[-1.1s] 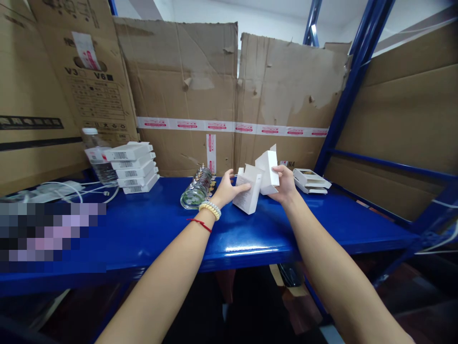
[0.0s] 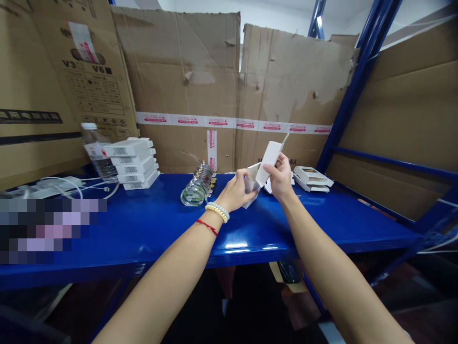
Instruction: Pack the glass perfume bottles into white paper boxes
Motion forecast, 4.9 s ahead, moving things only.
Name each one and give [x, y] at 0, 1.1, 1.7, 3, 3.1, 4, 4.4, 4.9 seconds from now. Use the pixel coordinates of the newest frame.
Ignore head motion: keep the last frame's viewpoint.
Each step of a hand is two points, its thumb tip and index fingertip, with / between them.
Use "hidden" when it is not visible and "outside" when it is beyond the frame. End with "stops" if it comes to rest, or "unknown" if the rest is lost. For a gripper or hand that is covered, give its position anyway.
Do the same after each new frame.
plain white paper insert: [269, 162] [254, 165] [247, 173] [246, 173] [247, 174] [246, 175] [246, 176] [245, 178]
left hand: [256, 192]/[248, 177] [250, 188]/[243, 171] [249, 187]/[244, 172] [245, 184]/[241, 167] [245, 185]/[241, 168] [246, 187]/[242, 171] [245, 187]/[241, 171] [247, 193]/[243, 182]
right hand: [265, 164]/[275, 153] [243, 177]/[259, 161] [251, 177]/[252, 175] [253, 172]/[249, 173] [254, 171]/[249, 173] [251, 172]/[251, 175] [247, 178]/[248, 180] [245, 179]/[248, 181]

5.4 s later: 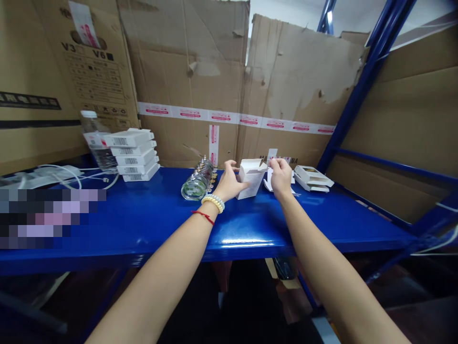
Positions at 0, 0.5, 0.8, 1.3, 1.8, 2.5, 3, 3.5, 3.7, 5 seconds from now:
white printed perfume box: [250, 180] [249, 179] [250, 180] [250, 181] [250, 180] [254, 147] [122, 123] [131, 127] [141, 126] [130, 127]
white printed perfume box: [313, 176] [313, 176] [313, 176] [313, 176] [313, 176] [313, 176] [313, 176] [313, 176] [313, 176] [279, 139]
left hand: [249, 184]/[237, 165] [243, 178]/[241, 165] [242, 179]/[242, 160] [242, 180]/[243, 162] [247, 184]/[237, 163] [250, 170]/[242, 149] [133, 132]/[106, 120] [145, 140]/[109, 117] [159, 137]/[130, 112] [254, 173]/[249, 170]
right hand: [273, 159]/[270, 164] [259, 165]/[259, 169] [261, 163]/[259, 163] [261, 163]/[258, 166] [259, 166]/[265, 168] [282, 153]/[285, 157] [267, 158]/[273, 156] [261, 162]/[264, 160] [251, 174]/[253, 173] [276, 158]/[294, 147]

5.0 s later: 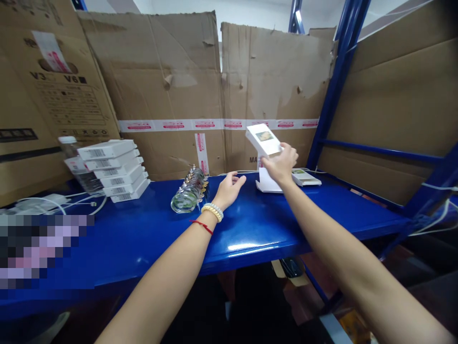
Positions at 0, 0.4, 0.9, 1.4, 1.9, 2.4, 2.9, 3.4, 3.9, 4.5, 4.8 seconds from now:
white printed perfume box: [263, 140] [229, 165] [233, 183] [233, 186] [221, 180] stops
plain white paper insert: [269, 179] [269, 179] [272, 179] [270, 174] [267, 169] [255, 182] [254, 173] [256, 173] [253, 174] [248, 178] [250, 176]
left hand: [243, 177]/[239, 174] [234, 170]/[234, 168] [232, 182]/[229, 186] [235, 185]/[224, 180] [236, 181]/[231, 175] [237, 174]/[235, 169] [241, 182]/[243, 172] [257, 194]/[244, 165] [261, 198]/[247, 169] [257, 193]/[241, 171] [257, 192]/[242, 167]
right hand: [263, 159]/[280, 145] [233, 185]/[242, 162] [268, 189]/[282, 184] unknown

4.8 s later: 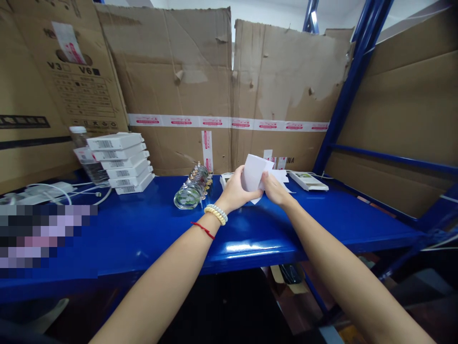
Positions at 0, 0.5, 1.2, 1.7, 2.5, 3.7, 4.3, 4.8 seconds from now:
plain white paper insert: [256, 176] [249, 172] [248, 172] [246, 170] [253, 184] [255, 190] [253, 185] [252, 184]
left hand: [262, 193]/[248, 167] [250, 174]/[249, 175] [254, 173]/[239, 163] [257, 184]/[241, 165] [253, 184]/[254, 166] [257, 192]/[257, 172] [254, 183]/[251, 168] [254, 181]/[249, 168]
right hand: [265, 171]/[244, 169] [250, 192]/[251, 158] [254, 178]/[253, 161] [245, 190]/[248, 181] [263, 170]/[249, 166] [260, 173]/[246, 174] [263, 167]/[247, 171] [254, 187]/[245, 172]

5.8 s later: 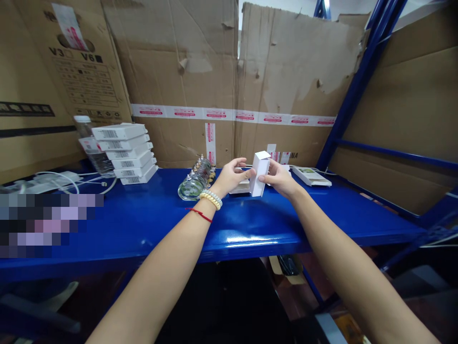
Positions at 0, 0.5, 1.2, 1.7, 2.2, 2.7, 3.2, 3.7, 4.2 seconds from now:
white printed perfume box: [241, 185] [240, 179] [247, 178] [250, 174] [234, 188] [241, 190] [251, 166] [247, 168] [256, 191]
plain white paper insert: [260, 174] [266, 168] [271, 163] [282, 159] [284, 167] [275, 179] stops
left hand: [256, 169]/[247, 161] [238, 182]/[232, 174] [238, 179]/[245, 176] [238, 161]/[235, 156] [229, 160]/[224, 152] [237, 155]/[231, 154] [248, 165]/[238, 158] [244, 168]/[236, 155] [255, 185]/[258, 178]
right hand: [258, 177]/[258, 163] [264, 167]/[266, 159] [273, 161]/[270, 158] [286, 155]/[275, 153] [276, 170]/[298, 158] [253, 193]/[244, 194] [258, 166]/[254, 169] [259, 174]/[259, 167] [277, 157]/[263, 166]

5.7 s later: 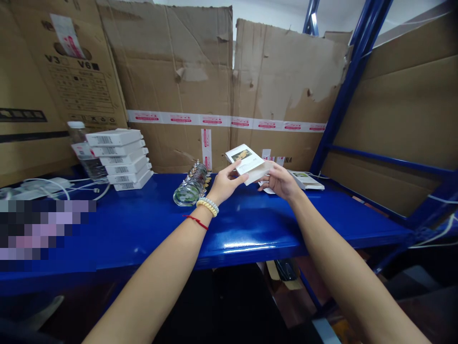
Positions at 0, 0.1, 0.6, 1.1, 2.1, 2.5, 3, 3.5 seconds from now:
left hand: [247, 176]/[241, 161] [246, 175]/[241, 160] [253, 189]/[243, 161] [246, 176]/[244, 162] [244, 172]/[245, 170] [245, 174]/[248, 171] [246, 171]/[239, 169] [244, 174]/[239, 163]
right hand: [268, 171]/[260, 162] [273, 163]/[261, 164] [264, 168]/[261, 156] [259, 175]/[258, 160] [259, 173]/[264, 162] [262, 171]/[266, 160] [261, 169]/[264, 161] [259, 175]/[263, 162]

